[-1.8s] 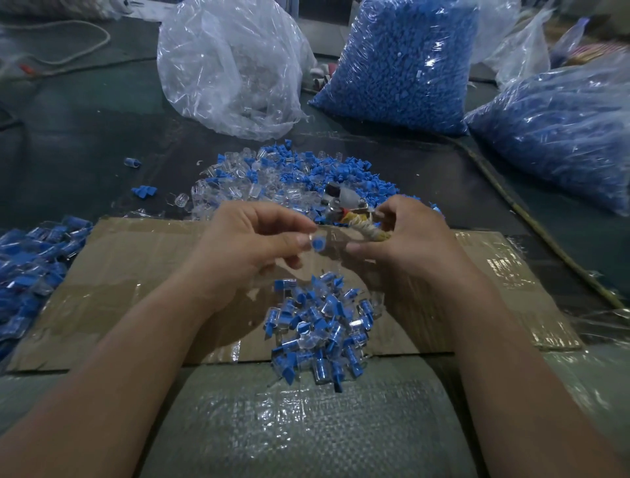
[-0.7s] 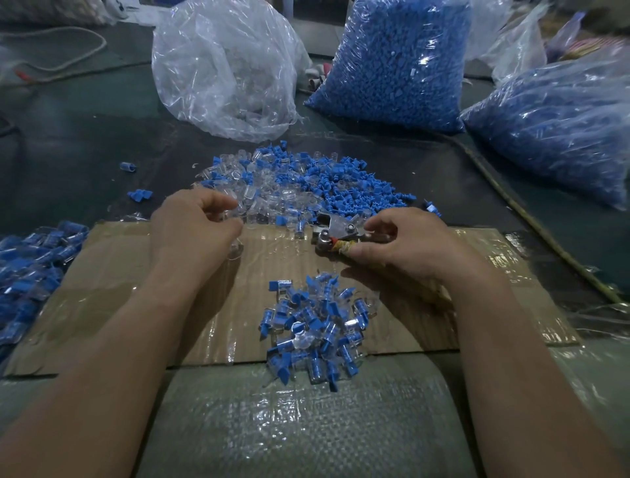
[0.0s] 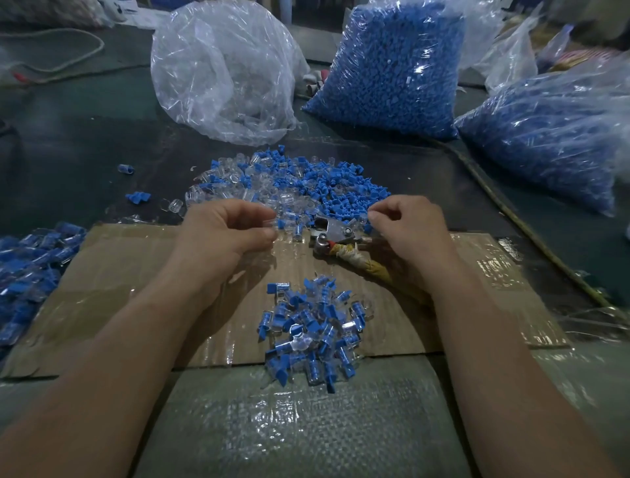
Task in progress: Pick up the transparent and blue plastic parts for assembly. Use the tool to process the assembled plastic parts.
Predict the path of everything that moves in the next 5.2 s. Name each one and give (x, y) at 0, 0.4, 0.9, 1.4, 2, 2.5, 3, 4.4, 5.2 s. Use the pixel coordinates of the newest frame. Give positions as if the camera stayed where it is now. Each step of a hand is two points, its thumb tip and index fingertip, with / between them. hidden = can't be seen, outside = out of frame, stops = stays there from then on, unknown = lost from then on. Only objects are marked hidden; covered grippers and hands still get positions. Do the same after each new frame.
clear plastic cap: (275, 224) (285, 226) (294, 226) (295, 226) (294, 229) (293, 226) (295, 234) (290, 237) (291, 238)
small blue plastic insert: hidden hidden (376, 195) (304, 220) (300, 226) (301, 226) (305, 231) (296, 237) (297, 238)
left hand: (275, 235)/(278, 216) (277, 237)/(282, 222) (284, 234)/(291, 220) (289, 238)/(295, 221) (288, 237)/(296, 223) (288, 235)/(290, 219) (291, 242)/(300, 231) (294, 252)/(294, 242) (292, 250)/(295, 244)
right hand: (368, 209)/(364, 208) (356, 221)/(360, 222) (367, 194)/(371, 188) (305, 221)/(306, 216) (297, 229)/(300, 228) (295, 235)/(303, 222) (301, 240)/(299, 223) (296, 240)/(289, 216) (297, 238)/(289, 218)

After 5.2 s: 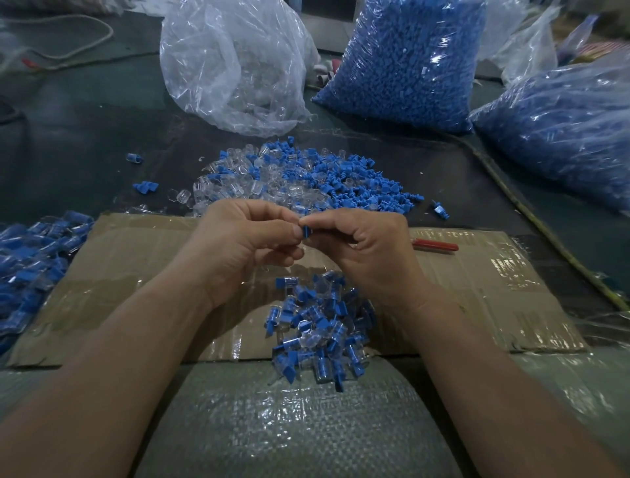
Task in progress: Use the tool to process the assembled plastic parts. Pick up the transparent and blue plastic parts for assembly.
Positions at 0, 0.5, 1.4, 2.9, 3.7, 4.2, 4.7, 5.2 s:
pliers with taped handle: (419, 244) (419, 244) (375, 204) (343, 229) (372, 229) (364, 250) (372, 257) (373, 265)
clear plastic cap: (301, 232) (296, 224) (289, 208) (290, 202) (326, 244) hidden hidden hidden
small blue plastic insert: (307, 232) (298, 221) (288, 202) (286, 199) (327, 244) hidden hidden hidden
left hand: (303, 244)/(306, 238) (296, 232)/(297, 229) (285, 212)/(284, 203) (289, 206)/(287, 202) (313, 244)/(320, 240) (337, 287)/(339, 282) (247, 218)/(249, 189) (261, 218)/(264, 197)
right hand: (307, 232)/(299, 211) (366, 244)/(376, 217) (380, 227)/(373, 214) (335, 246)/(340, 235) (341, 250)/(366, 225) (339, 277)/(354, 228) (354, 286)/(363, 241) (381, 203)/(396, 228)

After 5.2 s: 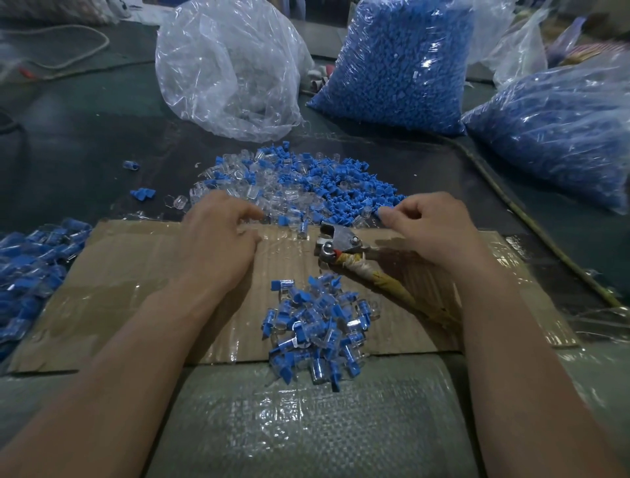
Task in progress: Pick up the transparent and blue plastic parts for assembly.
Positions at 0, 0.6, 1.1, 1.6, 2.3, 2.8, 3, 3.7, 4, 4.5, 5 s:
clear plastic cap: hidden (272, 223) (288, 222) (294, 228) (295, 225) (303, 232) (299, 228) (300, 225) (297, 228) (297, 227) (300, 233)
small blue plastic insert: hidden hidden hidden (347, 202) (309, 223) (309, 225) (304, 221) (305, 219) (301, 227) (306, 225) (304, 232)
left hand: (256, 222)/(259, 201) (273, 220)/(273, 217) (277, 222)/(291, 215) (287, 232)/(296, 224) (291, 227)/(295, 200) (301, 230)/(301, 223) (295, 225)/(298, 216) (302, 229)/(303, 218) (297, 232)/(297, 226) (295, 236)/(299, 225) (302, 240)/(299, 230)
right hand: (374, 205)/(389, 229) (378, 217)/(377, 204) (377, 218)/(372, 213) (342, 211)/(340, 195) (306, 227)/(305, 214) (310, 226)/(313, 225) (300, 230)/(308, 226) (295, 229)/(293, 205) (293, 244)/(289, 207) (300, 233)/(300, 198) (304, 236)/(300, 213)

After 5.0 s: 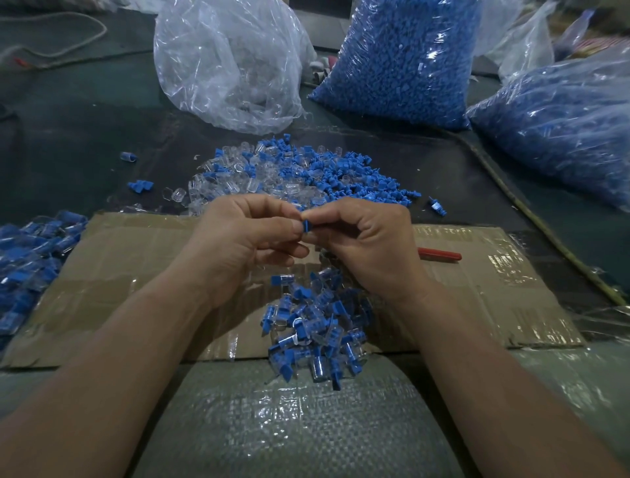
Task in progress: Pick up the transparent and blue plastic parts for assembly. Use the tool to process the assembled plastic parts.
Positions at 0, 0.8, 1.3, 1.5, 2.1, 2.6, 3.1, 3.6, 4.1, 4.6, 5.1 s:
pliers with taped handle: (428, 254) (428, 254) (369, 258) (367, 251) (367, 202) (346, 217) (339, 223) (335, 224) (352, 218) (359, 242) (364, 251)
clear plastic cap: (301, 227) (294, 220) (293, 217) (293, 216) (285, 209) (278, 195) (281, 196) (277, 197) (268, 195) hidden hidden
small blue plastic insert: (306, 226) (297, 216) (295, 212) (295, 211) (284, 204) (275, 189) (277, 191) (273, 193) (266, 190) hidden hidden
left hand: (304, 235)/(301, 224) (292, 225)/(290, 216) (291, 222)/(289, 214) (290, 222)/(288, 214) (282, 214)/(279, 206) (273, 197)/(274, 191) (277, 198)/(275, 192) (274, 200)/(276, 194) (266, 195)/(265, 191) (326, 286)/(332, 279) (244, 197)/(250, 184)
right hand: (305, 230)/(302, 207) (356, 218)/(364, 201) (363, 279)/(363, 234) (359, 283)/(364, 219) (372, 230)/(365, 215) (344, 235)/(342, 207) (336, 244)/(337, 220) (335, 244)/(338, 235) (348, 239)/(344, 211) (340, 271)/(351, 222) (353, 283)/(354, 223)

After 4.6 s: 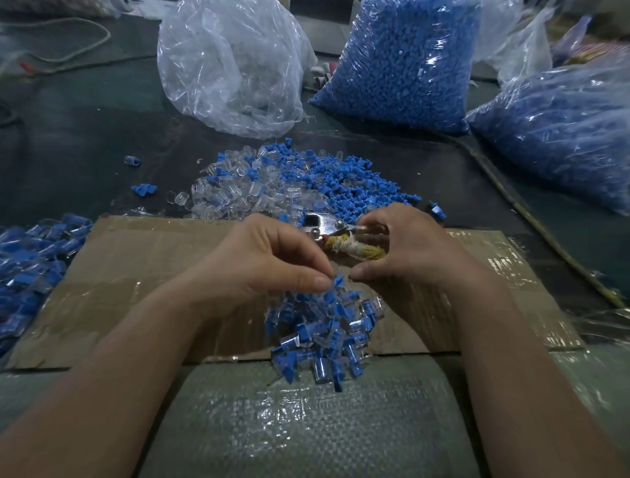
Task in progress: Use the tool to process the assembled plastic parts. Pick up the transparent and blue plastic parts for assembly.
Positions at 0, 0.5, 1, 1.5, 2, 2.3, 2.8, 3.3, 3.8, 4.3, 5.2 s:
pliers with taped handle: (360, 245) (365, 254) (368, 262) stops
clear plastic cap: hidden hidden hidden (278, 204) (287, 212) (288, 213) (295, 215) (303, 213) (304, 222) (303, 221) (302, 227)
small blue plastic insert: hidden hidden hidden hidden hidden hidden (378, 216) (314, 216) (308, 223) (307, 218) (307, 226)
left hand: (327, 289)/(333, 282) (247, 201)/(252, 188) (257, 216)/(264, 195) (279, 199)/(273, 206) (289, 210)/(283, 214) (288, 211)/(283, 215) (289, 219)/(289, 209) (299, 233)/(305, 217) (302, 232)/(304, 218) (300, 227)/(307, 214) (306, 233)/(303, 228)
right hand: (341, 274)/(352, 225) (354, 285)/(355, 227) (372, 214)/(382, 219) (395, 214)/(399, 191) (394, 218)/(386, 215) (380, 214)/(371, 201) (377, 212)/(374, 210) (315, 219)/(318, 212) (304, 228)/(309, 221) (302, 228)/(312, 210) (298, 240)/(294, 214)

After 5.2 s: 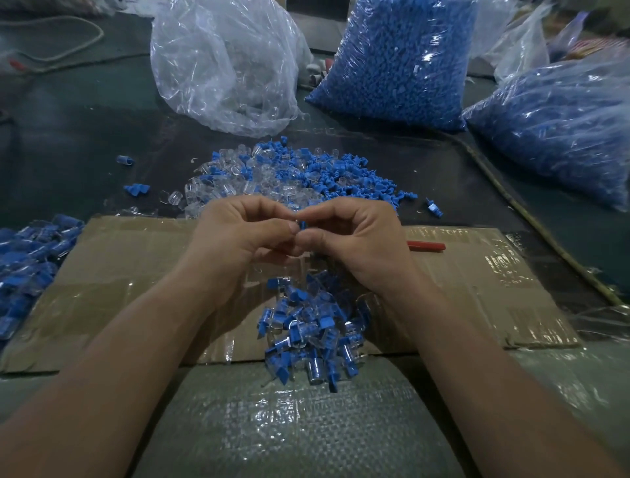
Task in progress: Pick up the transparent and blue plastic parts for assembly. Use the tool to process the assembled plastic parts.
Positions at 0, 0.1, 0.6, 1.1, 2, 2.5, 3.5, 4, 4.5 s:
pliers with taped handle: (418, 245) (418, 245) (418, 245) (418, 245) (362, 258) (363, 215) (338, 226) (334, 227) (357, 234)
clear plastic cap: (296, 226) (296, 226) (297, 227) (298, 229) (291, 219) (280, 208) (282, 201) (279, 201) (301, 225)
small blue plastic insert: (301, 225) (301, 225) (302, 226) (303, 229) (293, 214) (281, 203) (278, 196) (275, 196) (304, 222)
left hand: (300, 232)/(297, 227) (297, 231)/(294, 224) (298, 238)/(298, 232) (300, 238)/(303, 233) (287, 225)/(285, 220) (280, 214)/(277, 208) (279, 206)/(279, 200) (277, 205)/(276, 201) (295, 225)/(298, 220)
right hand: (293, 239)/(288, 212) (292, 240)/(287, 205) (303, 228)/(297, 202) (302, 234)/(296, 205) (359, 281)/(359, 243) (366, 235)/(366, 220) (334, 249)/(332, 231) (330, 250)/(329, 231) (346, 255)/(348, 226)

